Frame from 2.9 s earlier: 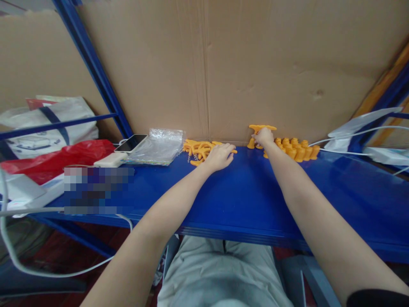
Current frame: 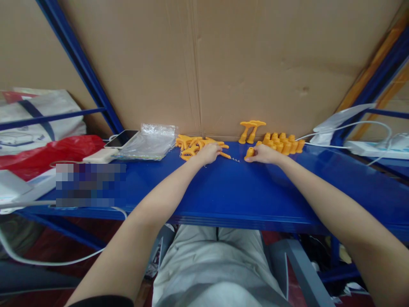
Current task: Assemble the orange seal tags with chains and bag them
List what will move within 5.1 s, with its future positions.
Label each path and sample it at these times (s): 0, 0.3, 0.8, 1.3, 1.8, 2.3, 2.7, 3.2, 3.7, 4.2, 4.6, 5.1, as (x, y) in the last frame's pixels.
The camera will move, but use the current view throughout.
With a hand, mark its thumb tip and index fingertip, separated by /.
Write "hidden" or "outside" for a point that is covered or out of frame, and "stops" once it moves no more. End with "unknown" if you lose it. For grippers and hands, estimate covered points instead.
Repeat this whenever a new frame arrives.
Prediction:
orange T-handle corkscrew: (222, 154) (223, 154) (223, 150) (223, 151) (225, 148) stops
orange plastic cap: (250, 153) (251, 152) (249, 152) (247, 150) (247, 147) (244, 149) stops
left hand: (218, 150)/(222, 152) (218, 153)/(222, 150) (217, 152)/(220, 146) (218, 152)/(220, 146) (221, 150)/(223, 146) (223, 152)/(225, 149) (225, 151)/(226, 151) (223, 150)/(223, 147) (223, 150)/(224, 147) (223, 150)/(224, 146) (227, 149)/(224, 146) (228, 149)/(223, 146)
right hand: (245, 159)/(251, 160) (252, 156)/(251, 152) (251, 155)/(248, 152) (250, 154)/(246, 150) (249, 151)/(245, 147) (245, 151)/(239, 147) (245, 149)/(238, 144) (244, 150)/(239, 143) (244, 140)/(246, 146) (245, 148)/(245, 146) (245, 143)/(245, 150) (244, 145)/(242, 149)

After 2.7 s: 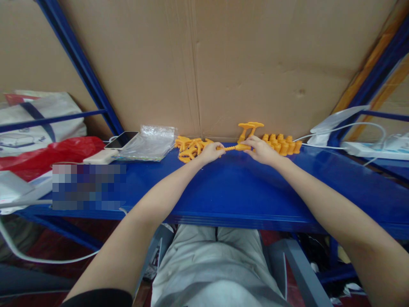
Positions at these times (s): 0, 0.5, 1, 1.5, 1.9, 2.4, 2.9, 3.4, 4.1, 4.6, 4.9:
right hand: (243, 150)/(236, 145) (242, 150)/(238, 144) (242, 142)/(244, 147) (243, 149)/(243, 147) (243, 144)/(243, 151) (242, 146)/(240, 150) (247, 135)/(243, 155) (244, 139)/(245, 155) (246, 137)/(246, 157) (247, 135)/(246, 157) (240, 139)/(241, 153)

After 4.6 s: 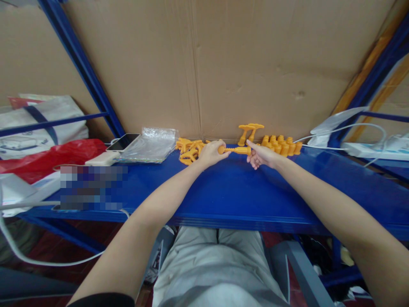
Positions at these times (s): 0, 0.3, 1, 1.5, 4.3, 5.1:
orange T-handle corkscrew: (226, 150) (226, 151) (231, 151) (255, 128) (263, 129) (260, 128)
orange plastic cap: (243, 151) (243, 153) (243, 156) (247, 145) (259, 140) (258, 140)
left hand: (228, 152)/(224, 149) (228, 153)/(225, 150) (236, 157)/(238, 140) (231, 151)/(234, 140) (232, 157)/(236, 152) (229, 157)/(235, 153)
right hand: (247, 137)/(247, 158) (241, 141)/(242, 155) (239, 156)/(238, 156) (249, 135)/(251, 137) (266, 130)/(268, 127) (256, 118)/(258, 116)

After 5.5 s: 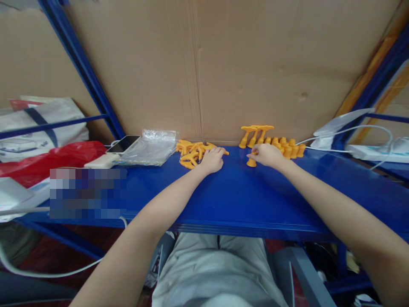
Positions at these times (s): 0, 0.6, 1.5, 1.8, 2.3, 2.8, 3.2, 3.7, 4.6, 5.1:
orange plastic cap: (252, 160) (247, 159) (247, 158) (247, 158) (246, 159) (248, 157) (247, 154) (251, 155) (245, 152) (245, 153)
left hand: (220, 159)/(225, 152) (216, 156)/(218, 154) (223, 159)/(225, 160) (221, 158)/(228, 159) (217, 157)/(224, 156) (217, 157)/(217, 154) (220, 156)/(219, 152) (220, 155)/(220, 151) (226, 157)/(226, 153) (226, 159)/(226, 154)
right hand: (248, 154)/(252, 155) (240, 164)/(245, 163) (240, 164)/(244, 162) (240, 164)/(244, 162) (240, 165)/(245, 162) (251, 158)/(249, 155) (249, 156)/(249, 151) (252, 158)/(254, 152) (246, 154)/(240, 148) (246, 156)/(240, 148)

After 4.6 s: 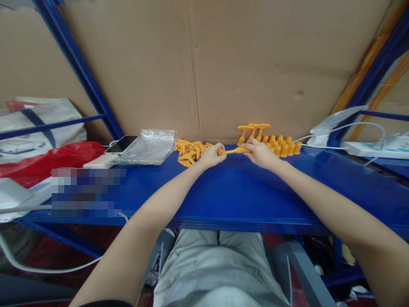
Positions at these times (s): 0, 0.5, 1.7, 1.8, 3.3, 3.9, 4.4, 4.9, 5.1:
right hand: (244, 152)/(238, 146) (244, 154)/(238, 146) (243, 151)/(242, 144) (243, 151)/(242, 145) (241, 152)/(242, 152) (240, 156)/(240, 147) (238, 154)/(240, 153) (236, 155)/(235, 146) (233, 153)/(230, 153)

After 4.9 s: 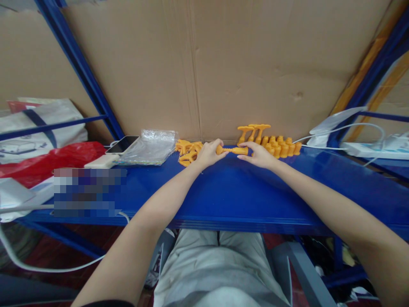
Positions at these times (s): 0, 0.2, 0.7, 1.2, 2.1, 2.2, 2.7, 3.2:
orange T-handle corkscrew: (224, 150) (226, 152) (239, 129) (235, 129) (236, 129) (237, 129) (242, 129) hidden
orange plastic cap: (240, 151) (238, 153) (238, 145) (234, 141) (232, 142) (232, 142) (234, 141) hidden
left hand: (225, 152)/(222, 147) (228, 154)/(226, 149) (217, 147)/(220, 140) (218, 151)/(222, 147) stops
right hand: (236, 156)/(235, 147) (233, 154)/(230, 153) (234, 138)/(237, 141) (232, 134)/(234, 138) (234, 134)/(236, 134) (234, 134)/(237, 134) (237, 135)/(239, 136) unknown

